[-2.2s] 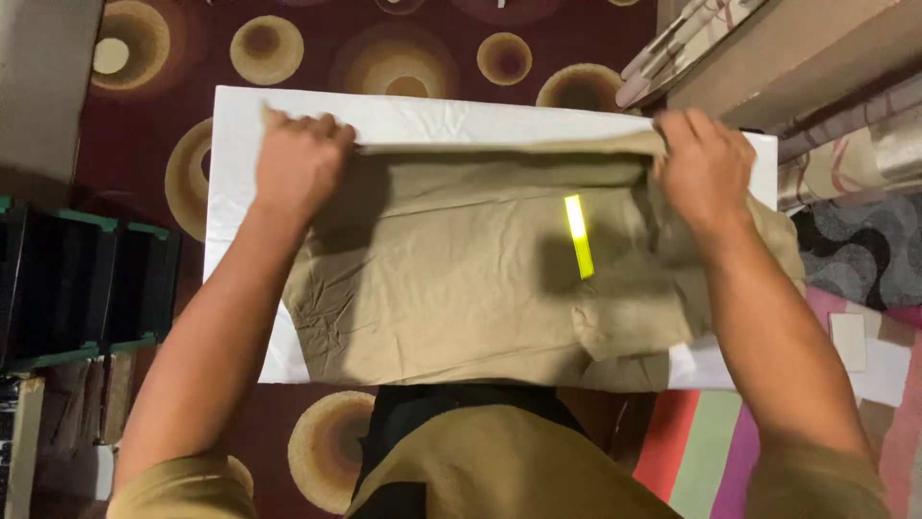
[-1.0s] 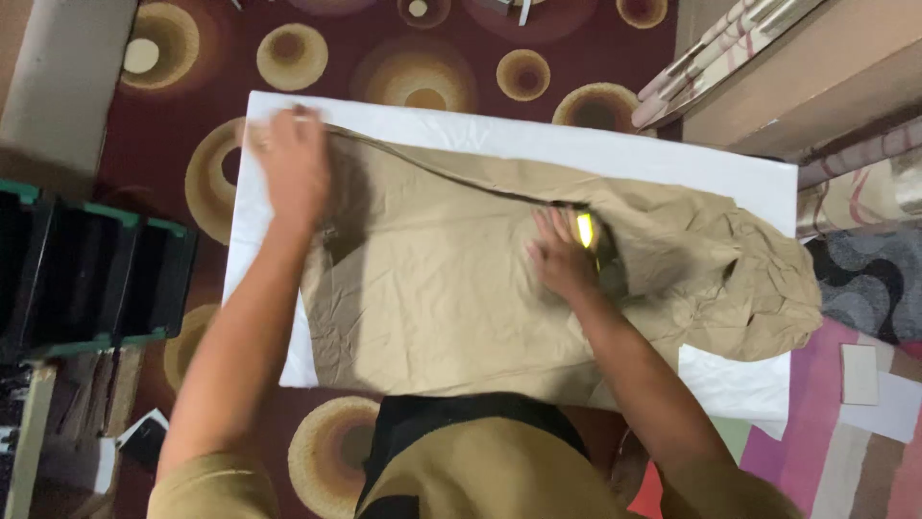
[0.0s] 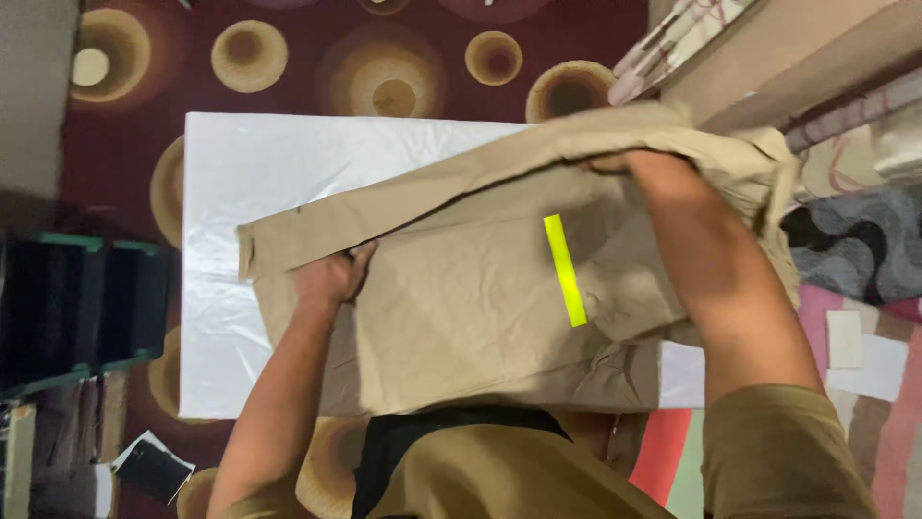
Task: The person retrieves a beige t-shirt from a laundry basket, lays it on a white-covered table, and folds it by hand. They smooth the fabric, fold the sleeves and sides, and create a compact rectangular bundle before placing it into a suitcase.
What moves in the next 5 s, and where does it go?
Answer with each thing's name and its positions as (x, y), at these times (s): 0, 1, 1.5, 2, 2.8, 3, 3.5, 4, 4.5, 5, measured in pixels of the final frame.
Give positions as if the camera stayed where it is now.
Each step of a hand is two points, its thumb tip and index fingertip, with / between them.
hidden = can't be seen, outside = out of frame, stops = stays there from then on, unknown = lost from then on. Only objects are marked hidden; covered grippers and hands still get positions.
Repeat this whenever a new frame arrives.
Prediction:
beige hooded jacket: (511, 267) (498, 269) (502, 245) (504, 250) (515, 253) (515, 252) (511, 253) (510, 251) (514, 249) (494, 255)
left hand: (376, 241)/(341, 221) (317, 251)/(292, 222) (307, 251)/(256, 232) (309, 210)/(286, 204) (396, 253)/(392, 223) (381, 252)/(373, 216) (372, 232)/(348, 192) (551, 201)/(564, 171) (515, 209)/(517, 163) (364, 241)/(339, 190)
right hand: (581, 114)/(583, 93) (592, 184)/(593, 152) (630, 134)/(652, 93) (663, 204)/(662, 175) (652, 142)/(666, 143) (655, 141)/(670, 140) (556, 240)/(560, 206) (544, 264)/(578, 212) (555, 252)/(588, 204) (556, 249)/(579, 201)

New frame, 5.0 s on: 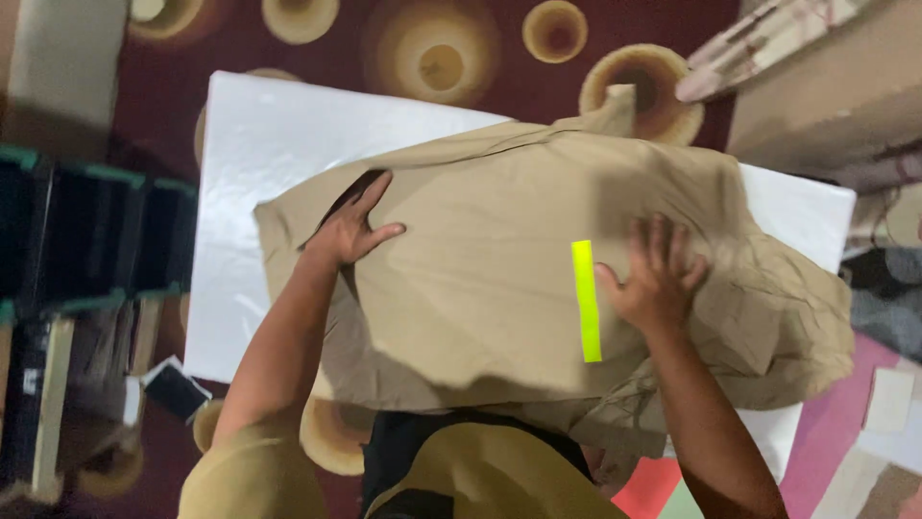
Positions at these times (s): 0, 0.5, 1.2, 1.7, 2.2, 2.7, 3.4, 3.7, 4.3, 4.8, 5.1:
beige hooded jacket: (533, 267) (522, 274) (526, 281) (515, 292) (541, 282) (550, 267) (528, 236) (526, 241) (553, 276) (553, 339) (550, 348)
left hand: (401, 230)/(385, 173) (385, 242)/(366, 197) (370, 252)/(345, 207) (389, 271)/(372, 228) (370, 269)/(334, 215) (366, 234)/(325, 195) (315, 146)/(309, 136) (289, 145)/(291, 150) (235, 255)/(239, 258) (336, 383)/(339, 358) (335, 395)/(337, 371)
right hand: (601, 270)/(636, 223) (500, 286)/(517, 242) (420, 281)/(436, 236) (421, 281)/(429, 242) (628, 254)/(646, 222) (644, 249)/(658, 213) (640, 108)/(628, 50) (623, 112)/(620, 88) (819, 183)/(842, 156) (660, 433)/(693, 395) (728, 260)/(773, 248)

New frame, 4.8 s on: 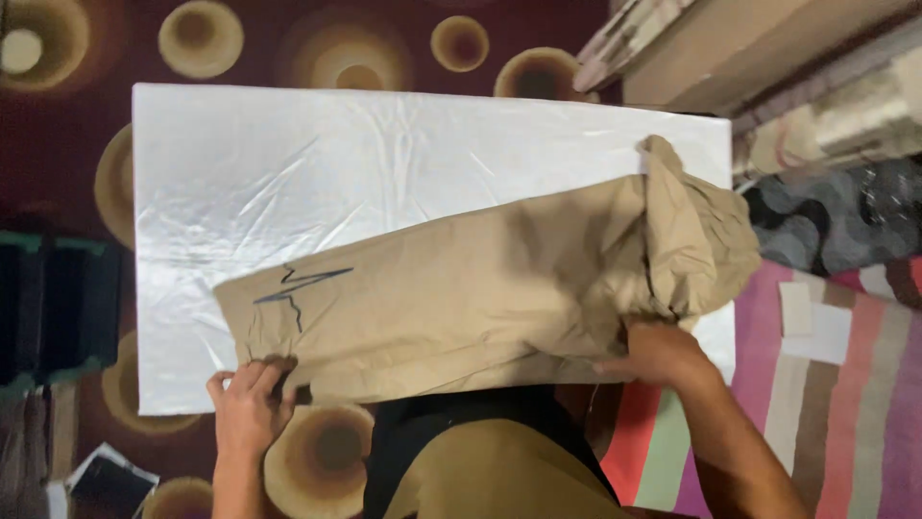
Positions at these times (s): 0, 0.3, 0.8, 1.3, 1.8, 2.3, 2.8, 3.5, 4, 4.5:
beige hooded jacket: (497, 296) (496, 303) (496, 301) (488, 300) (493, 296) (496, 299) (492, 298) (502, 303) (500, 316) (512, 320)
left hand: (292, 386)/(291, 359) (293, 398)/(291, 371) (261, 358)/(226, 348) (231, 305)/(214, 325) (207, 292)/(203, 310) (215, 308)/(211, 326) (215, 304)/(207, 318) (335, 280)/(327, 264) (309, 318)/(279, 281) (401, 305)/(380, 264)
right hand: (605, 359)/(625, 321) (627, 197)/(659, 184) (631, 180)/(665, 174) (656, 181)/(662, 183) (655, 174)/(664, 176) (646, 156)/(655, 174) (587, 185)/(613, 163) (457, 276)/(462, 230) (504, 262)/(506, 224) (438, 293)/(436, 252)

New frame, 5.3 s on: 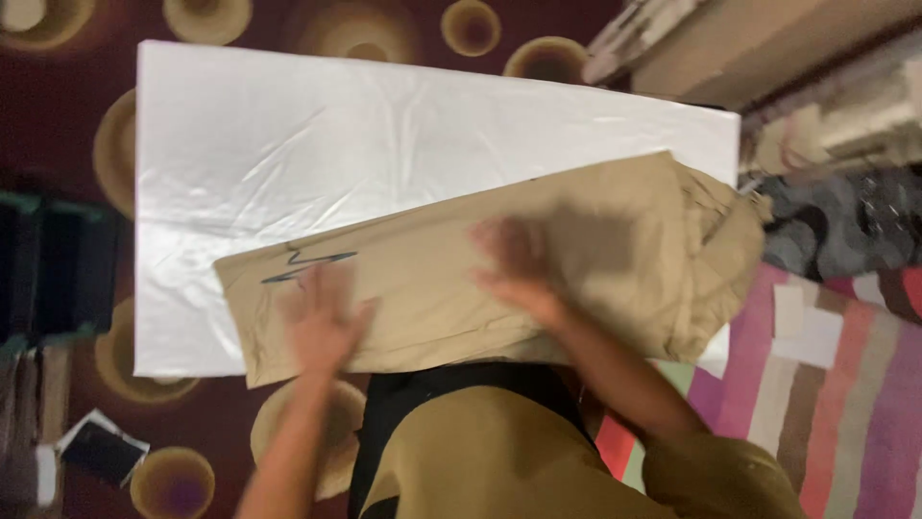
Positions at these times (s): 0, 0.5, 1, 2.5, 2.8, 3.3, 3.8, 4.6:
beige hooded jacket: (504, 277) (514, 271) (530, 275) (518, 289) (517, 299) (493, 302) (482, 299) (510, 286)
left hand: (370, 304)/(334, 264) (422, 295)/(398, 252) (416, 302)/(389, 261) (481, 286)/(463, 244) (338, 291)/(305, 256) (250, 353)/(200, 335) (300, 338)/(260, 305) (325, 294)/(286, 255)
right hand: (481, 274)/(485, 229) (487, 268)/(495, 224) (612, 195)/(632, 157) (519, 254)/(529, 210) (517, 258)/(528, 214) (507, 258)/(522, 213) (345, 325)/(331, 281) (489, 266)/(500, 227)

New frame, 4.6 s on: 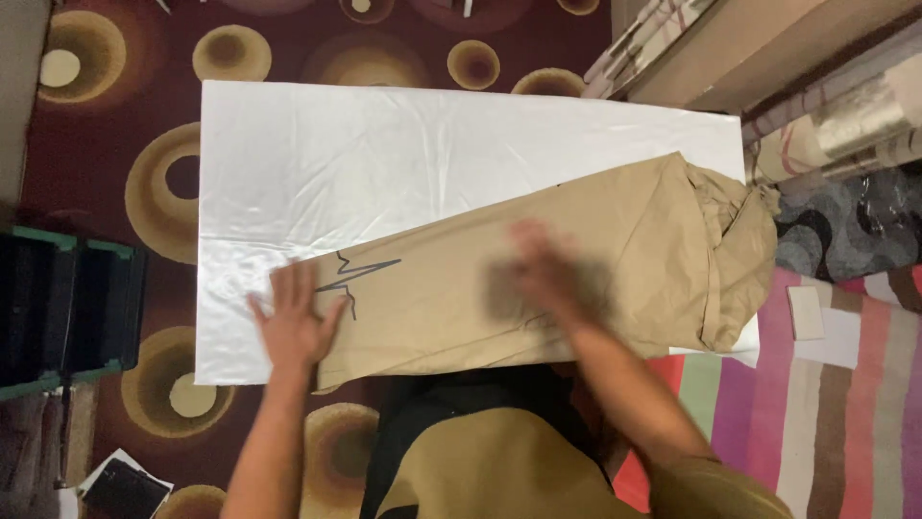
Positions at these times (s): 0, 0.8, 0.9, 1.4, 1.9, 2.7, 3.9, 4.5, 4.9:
beige hooded jacket: (533, 281) (535, 280) (538, 279) (545, 279) (552, 280) (538, 281) (602, 275) (617, 278) (596, 289)
left hand: (349, 297)/(311, 259) (387, 285)/(341, 253) (387, 283)/(341, 254) (467, 263)/(442, 228) (497, 263)/(481, 227) (481, 264)/(457, 228) (574, 281)/(552, 242) (657, 309)/(652, 261) (675, 357)/(673, 323)
right hand: (509, 265)/(518, 225) (584, 219)/(597, 180) (603, 212)/(618, 174) (538, 246)/(537, 205) (528, 260)/(522, 219) (513, 261)/(513, 217) (710, 253)/(734, 217) (774, 348)/(777, 344) (778, 296)/(770, 282)

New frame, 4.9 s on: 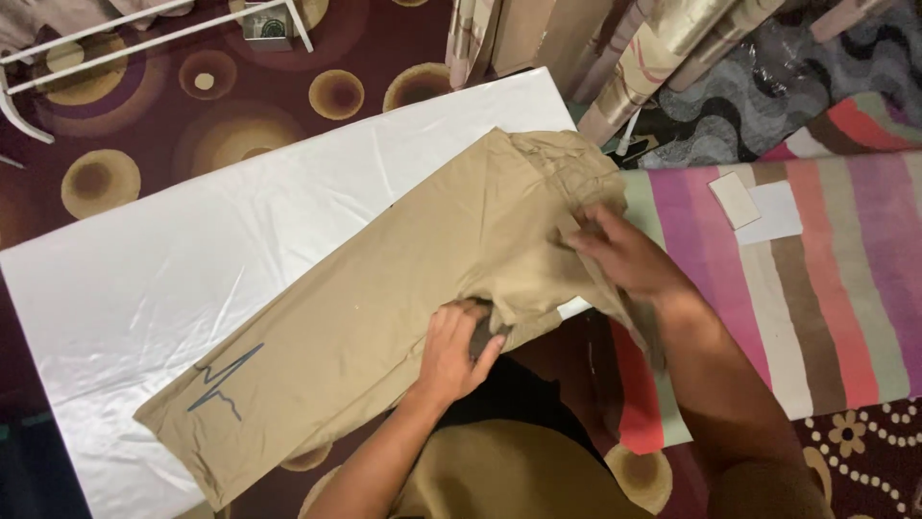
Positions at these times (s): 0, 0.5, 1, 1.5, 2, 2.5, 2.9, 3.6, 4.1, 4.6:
beige hooded jacket: (403, 303) (371, 315) (386, 306) (410, 302) (405, 303) (377, 311) (395, 298) (391, 296) (378, 299) (383, 305)
left hand: (498, 337)/(483, 307) (414, 370)/(423, 334) (329, 373)/(320, 356) (286, 373)/(267, 358) (252, 352)/(226, 338) (230, 362)/(210, 354) (202, 415)/(191, 402) (160, 405)/(160, 419) (142, 412)/(145, 429) (286, 369)/(240, 338)
right hand: (572, 243)/(569, 230) (413, 259)/(409, 232) (488, 206)/(499, 156) (424, 291)/(439, 266) (429, 313)/(424, 304) (446, 337)/(446, 328) (462, 194)/(460, 167) (439, 185)/(447, 158) (391, 303)/(383, 242) (355, 304)/(338, 259)

